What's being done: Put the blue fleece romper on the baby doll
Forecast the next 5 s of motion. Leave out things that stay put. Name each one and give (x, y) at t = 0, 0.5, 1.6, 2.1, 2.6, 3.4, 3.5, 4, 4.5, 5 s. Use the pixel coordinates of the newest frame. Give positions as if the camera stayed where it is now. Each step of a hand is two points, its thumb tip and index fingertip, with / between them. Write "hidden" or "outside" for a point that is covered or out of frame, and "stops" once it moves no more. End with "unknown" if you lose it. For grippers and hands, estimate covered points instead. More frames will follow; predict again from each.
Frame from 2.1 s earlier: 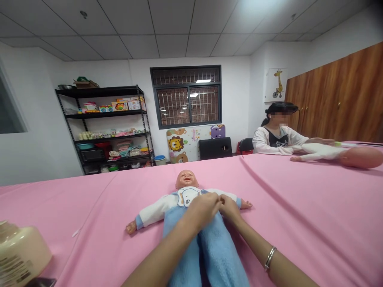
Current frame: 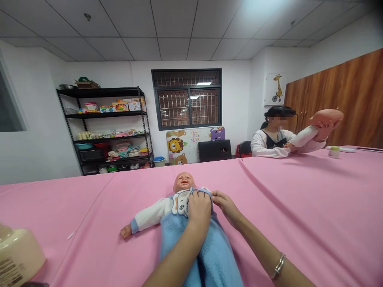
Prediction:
blue fleece romper: (206, 239) (206, 241) (204, 240) (193, 229) (192, 229) (190, 231) (191, 229) (194, 228) (194, 227) (191, 229)
left hand: (206, 200)/(206, 197) (207, 205)/(205, 203) (209, 205)/(208, 197) (198, 189)/(195, 179) (182, 203)/(181, 200) (172, 209)/(169, 220) (172, 209)/(168, 219) (171, 215)/(165, 220) (169, 209)/(166, 213) (169, 210)/(169, 214)
right hand: (211, 198)/(209, 197) (210, 201)/(209, 198) (207, 190)/(210, 186) (198, 201)/(197, 197) (215, 193)/(206, 196) (213, 207)/(218, 214) (215, 201)/(218, 208) (212, 203)/(219, 209) (212, 204)/(218, 210) outside

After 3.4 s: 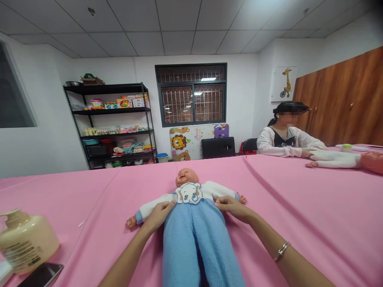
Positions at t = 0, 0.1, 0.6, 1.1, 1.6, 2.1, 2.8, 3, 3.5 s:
left hand: (176, 202)/(173, 212) (175, 202)/(171, 212) (174, 207)/(169, 212) (172, 203)/(170, 206) (172, 203)/(172, 207) (174, 202)/(170, 209) (172, 202)/(171, 208) (172, 201)/(170, 207) (169, 201)/(168, 205)
right hand: (216, 202)/(221, 209) (218, 196)/(221, 202) (215, 198)/(222, 204) (215, 199)/(220, 204) outside unknown

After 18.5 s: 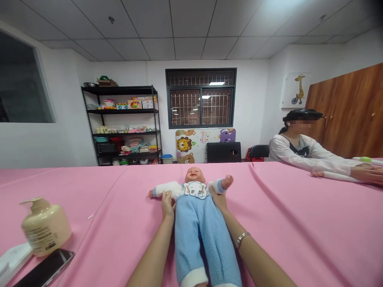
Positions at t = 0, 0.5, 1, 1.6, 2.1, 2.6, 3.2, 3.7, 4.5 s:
blue fleece romper: (198, 218) (199, 217) (197, 214) (197, 213) (199, 214) (203, 212) (203, 214) (190, 214) (195, 215)
left hand: (170, 192)/(167, 188) (165, 199)/(166, 191) (171, 193)/(174, 192) (168, 203)/(174, 195) (173, 201)/(175, 201) (173, 203)/(176, 202) (179, 206)/(182, 201) (168, 198)/(169, 196) (181, 197)/(179, 191)
right hand: (211, 187)/(214, 187) (235, 193)/(246, 189) (227, 194)/(218, 187) (227, 201)/(223, 194) (224, 201)/(221, 202) (206, 276)/(207, 275) (196, 275)/(193, 234) outside/(168, 243) (205, 203)/(205, 194)

